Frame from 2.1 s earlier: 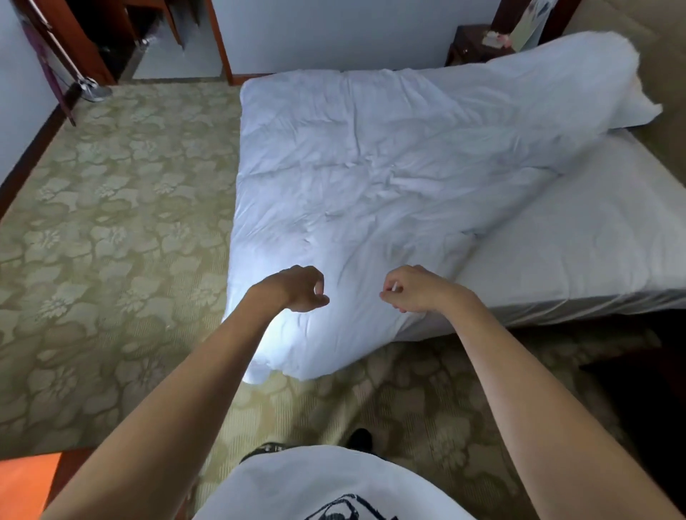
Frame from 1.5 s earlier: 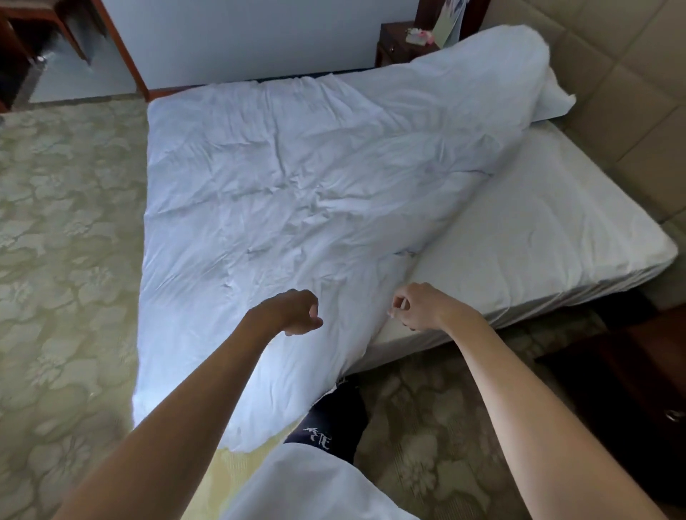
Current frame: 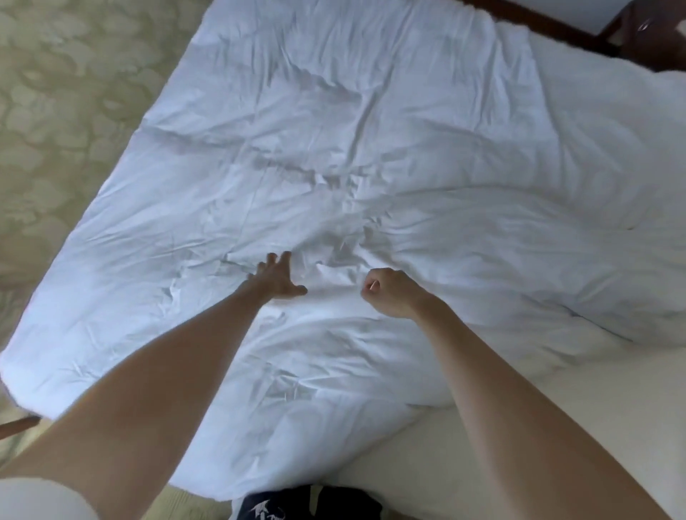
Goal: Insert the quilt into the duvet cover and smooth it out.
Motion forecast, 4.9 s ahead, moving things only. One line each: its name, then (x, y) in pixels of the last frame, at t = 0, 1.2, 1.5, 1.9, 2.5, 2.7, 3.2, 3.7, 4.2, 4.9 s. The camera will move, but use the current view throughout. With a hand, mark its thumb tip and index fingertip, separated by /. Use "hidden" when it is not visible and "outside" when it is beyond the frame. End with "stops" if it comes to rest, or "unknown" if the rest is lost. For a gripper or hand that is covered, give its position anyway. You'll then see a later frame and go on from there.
white quilt in duvet cover: (375, 209) (402, 235) (413, 280) (442, 353) (473, 424) (502, 422) (536, 390) (560, 371) outside outside
left hand: (306, 291)/(287, 252) (387, 500)/(355, 431) outside outside outside outside outside outside outside outside
right hand: (366, 289)/(365, 294) (435, 421)/(445, 407) outside outside outside outside outside outside outside outside

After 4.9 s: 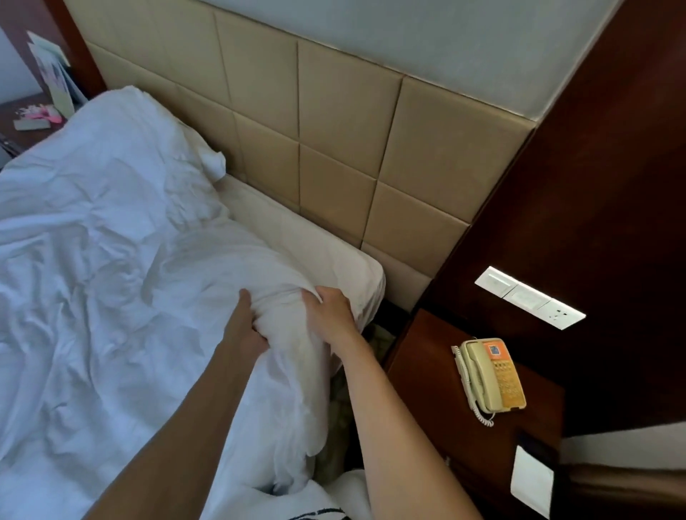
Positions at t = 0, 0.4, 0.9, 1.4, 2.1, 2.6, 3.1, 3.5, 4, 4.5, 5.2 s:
white quilt in duvet cover: (118, 306) (180, 285) (270, 260) (296, 254) (267, 263) (260, 264) (220, 290) (166, 322) (144, 316) (123, 272) (96, 193)
left hand: (248, 284)/(270, 297) (377, 286)/(371, 273) (431, 277)/(406, 272) (430, 230)/(417, 229) (485, 248)/(484, 253) (472, 241)/(465, 251) (424, 245)/(409, 242) (339, 292)/(339, 283) (335, 235)/(328, 251) (277, 271)/(278, 280) (161, 146)/(153, 163)
right hand: (306, 289)/(312, 310) (374, 231)/(377, 235) (423, 241)/(412, 257) (433, 242)/(424, 244) (468, 262)/(476, 251) (442, 273)/(452, 260) (402, 253)/(400, 248) (370, 224)/(369, 220) (368, 195)/(370, 195) (365, 157)/(373, 159) (288, 111)/(292, 112)

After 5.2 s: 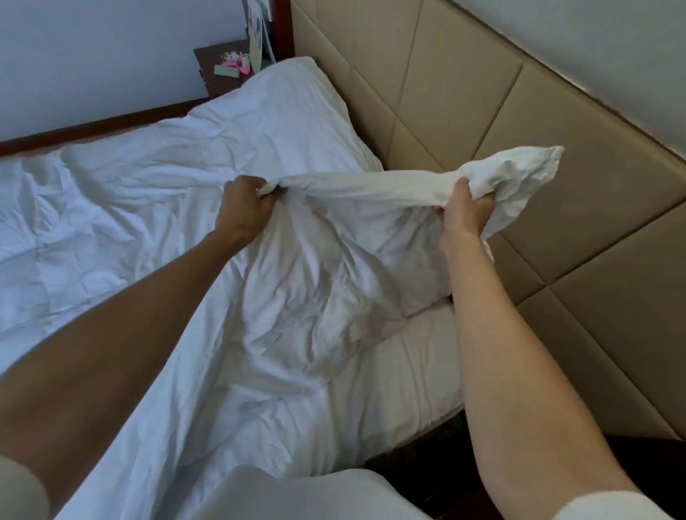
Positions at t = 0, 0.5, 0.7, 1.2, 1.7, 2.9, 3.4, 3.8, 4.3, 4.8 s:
white quilt in duvet cover: (188, 236) (212, 190) (205, 187) (137, 300) (137, 300) (137, 300) outside outside outside outside
left hand: (281, 186)/(262, 209) (279, 176)/(271, 194) (270, 178)/(254, 178) (235, 339)/(234, 344) outside outside outside outside outside outside
right hand: (460, 180)/(466, 177) (417, 154)/(421, 155) (386, 148)/(393, 144) (323, 261)/(321, 265) (233, 390)/(226, 395) outside/(160, 512) outside outside outside outside

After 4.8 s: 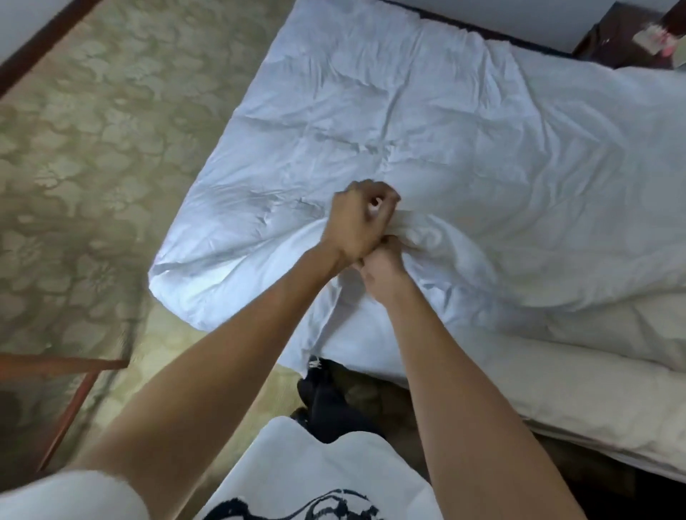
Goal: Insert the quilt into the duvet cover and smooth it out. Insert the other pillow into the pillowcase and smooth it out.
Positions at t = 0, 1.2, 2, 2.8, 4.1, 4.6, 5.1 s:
white quilt in duvet cover: (439, 182) (301, 89) (282, 57) outside (491, 243) stops
left hand: (395, 198)/(396, 207) (262, 96)/(275, 121) (172, 102)/(192, 100) outside outside outside outside
right hand: (354, 234)/(349, 227) (214, 180)/(235, 204) (212, 92)/(219, 98) outside/(178, 0) outside outside outside

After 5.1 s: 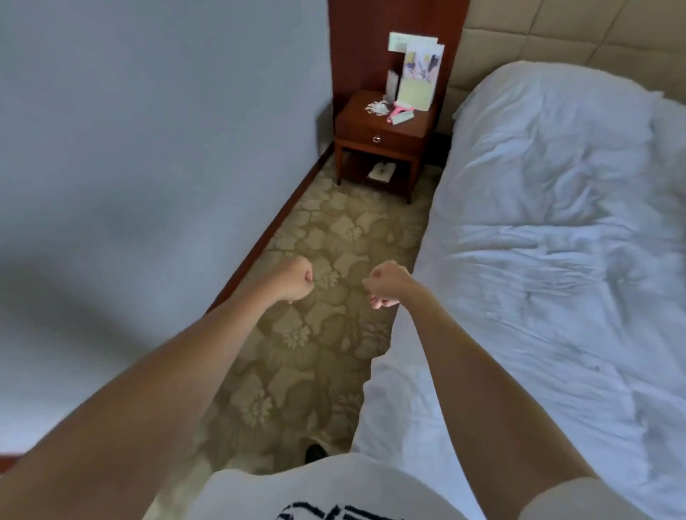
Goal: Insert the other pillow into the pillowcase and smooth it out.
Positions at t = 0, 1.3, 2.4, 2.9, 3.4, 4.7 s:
white quilt in duvet cover: (568, 279) (568, 279) (568, 279) (568, 279) (641, 265) (602, 214)
left hand: (309, 281)/(309, 290) (503, 95)/(498, 100) (649, 83)/(644, 86) (658, 132)/(678, 133) (682, 88)/(677, 93) (548, 67)/(551, 71)
right hand: (376, 294)/(375, 300) (537, 122)/(533, 129) (662, 108)/(658, 117) (654, 161)/outside outside/(685, 148) (588, 68)/(584, 79)

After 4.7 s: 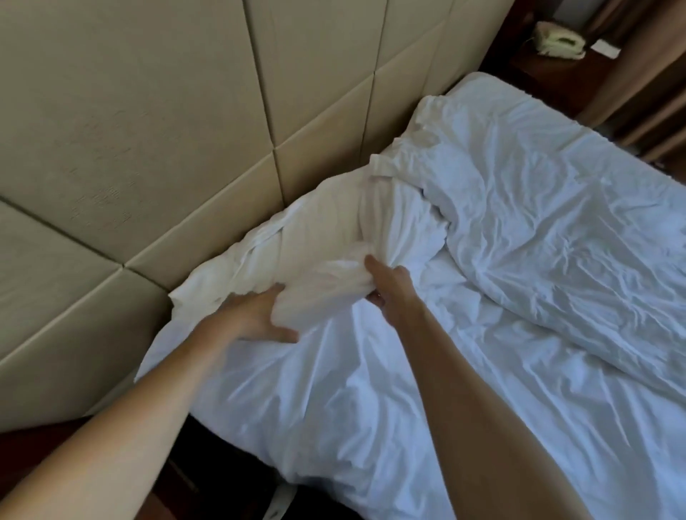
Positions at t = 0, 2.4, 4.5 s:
white quilt in duvet cover: (482, 306) outside (626, 187)
left hand: (306, 333)/(283, 289) (664, 253)/(619, 208) outside/(511, 31)
right hand: (365, 259)/(367, 267) outside outside/(679, 81)

